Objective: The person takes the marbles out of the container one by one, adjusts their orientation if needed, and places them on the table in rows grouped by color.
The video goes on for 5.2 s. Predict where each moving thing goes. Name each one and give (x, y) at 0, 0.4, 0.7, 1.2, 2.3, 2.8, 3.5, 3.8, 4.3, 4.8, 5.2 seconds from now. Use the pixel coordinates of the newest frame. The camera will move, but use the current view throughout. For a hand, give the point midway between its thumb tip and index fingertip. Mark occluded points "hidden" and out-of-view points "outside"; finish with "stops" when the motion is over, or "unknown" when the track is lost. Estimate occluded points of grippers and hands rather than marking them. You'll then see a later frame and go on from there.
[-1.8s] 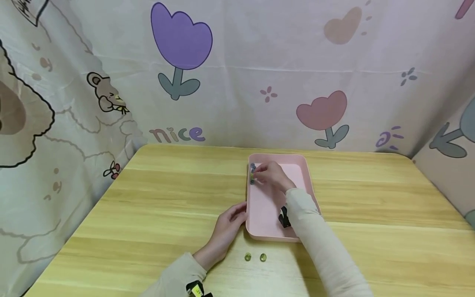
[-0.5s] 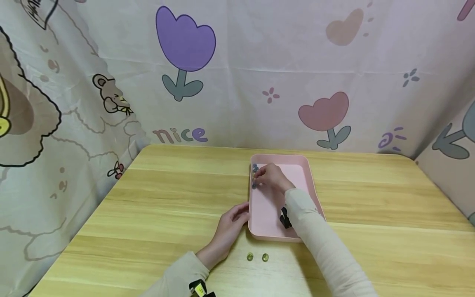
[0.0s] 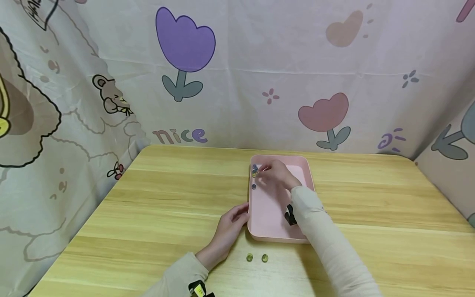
yellow glass marble: (258, 174) (264, 163) (264, 164) (265, 167) (274, 174) (275, 181) (278, 191) (276, 196) (280, 209) (284, 216) (284, 217)
right hand: (254, 175) (261, 163) (259, 164) (260, 168) (271, 179) (272, 185) (273, 195) (272, 201) (276, 214) (280, 221) (280, 223)

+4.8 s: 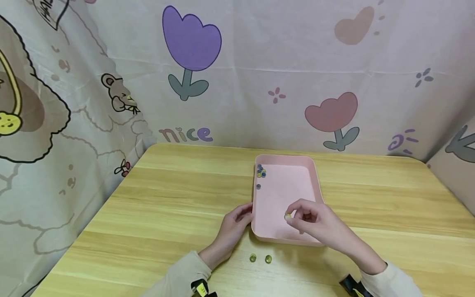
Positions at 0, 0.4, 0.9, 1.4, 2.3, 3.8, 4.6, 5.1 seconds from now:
yellow glass marble: (288, 217) (288, 219) (286, 226) (288, 232) (288, 245) (285, 265) (284, 262) (283, 261)
right hand: (284, 222) (284, 224) (283, 231) (284, 238) (284, 251) (282, 274) (278, 269) (276, 267)

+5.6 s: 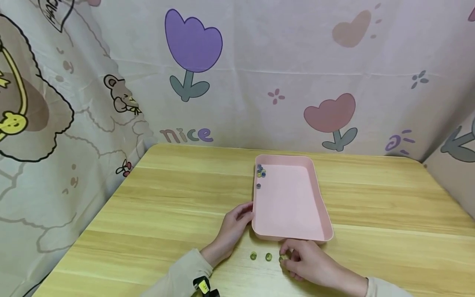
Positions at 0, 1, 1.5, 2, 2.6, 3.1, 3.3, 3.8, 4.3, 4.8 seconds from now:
right hand: (276, 265) (285, 265) (282, 261) (280, 221) (284, 211) (286, 210) (287, 210) (282, 213) (283, 181) (269, 167)

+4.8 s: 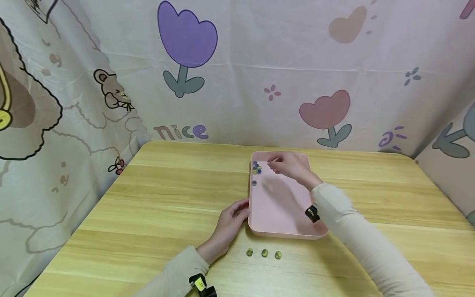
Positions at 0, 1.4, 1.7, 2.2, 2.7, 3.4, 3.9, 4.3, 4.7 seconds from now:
yellow glass marble: (255, 172) (255, 172) (254, 173) (254, 174) (254, 172) (260, 167) (269, 161) (274, 164) (277, 172)
right hand: (265, 164) (251, 173) (251, 175) (249, 176) (250, 174) (256, 167) (264, 161) (270, 166) (273, 175)

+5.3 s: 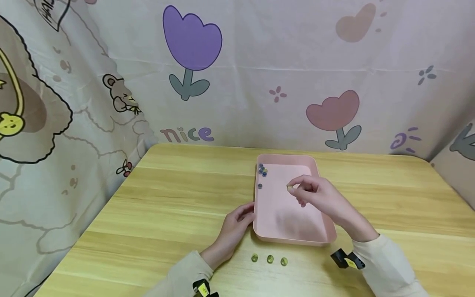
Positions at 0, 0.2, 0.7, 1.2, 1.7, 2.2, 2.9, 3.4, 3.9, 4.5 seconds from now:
yellow glass marble: (289, 188) (289, 188) (290, 202) (298, 221) (299, 229) (302, 237) (306, 260) (303, 260) stops
right hand: (285, 192) (285, 193) (286, 208) (295, 225) (296, 233) (300, 242) (305, 266) (299, 266) (297, 267) (295, 267)

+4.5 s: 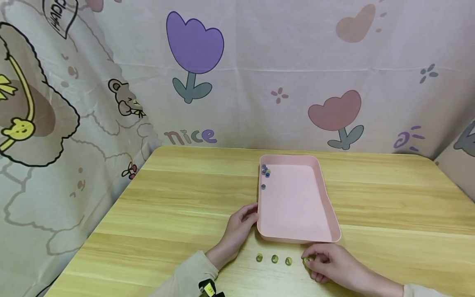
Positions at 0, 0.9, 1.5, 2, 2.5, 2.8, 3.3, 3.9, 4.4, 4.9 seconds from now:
right hand: (299, 266) (299, 266) (299, 263) (306, 262) (316, 254) (312, 232) (305, 192) (300, 183) stops

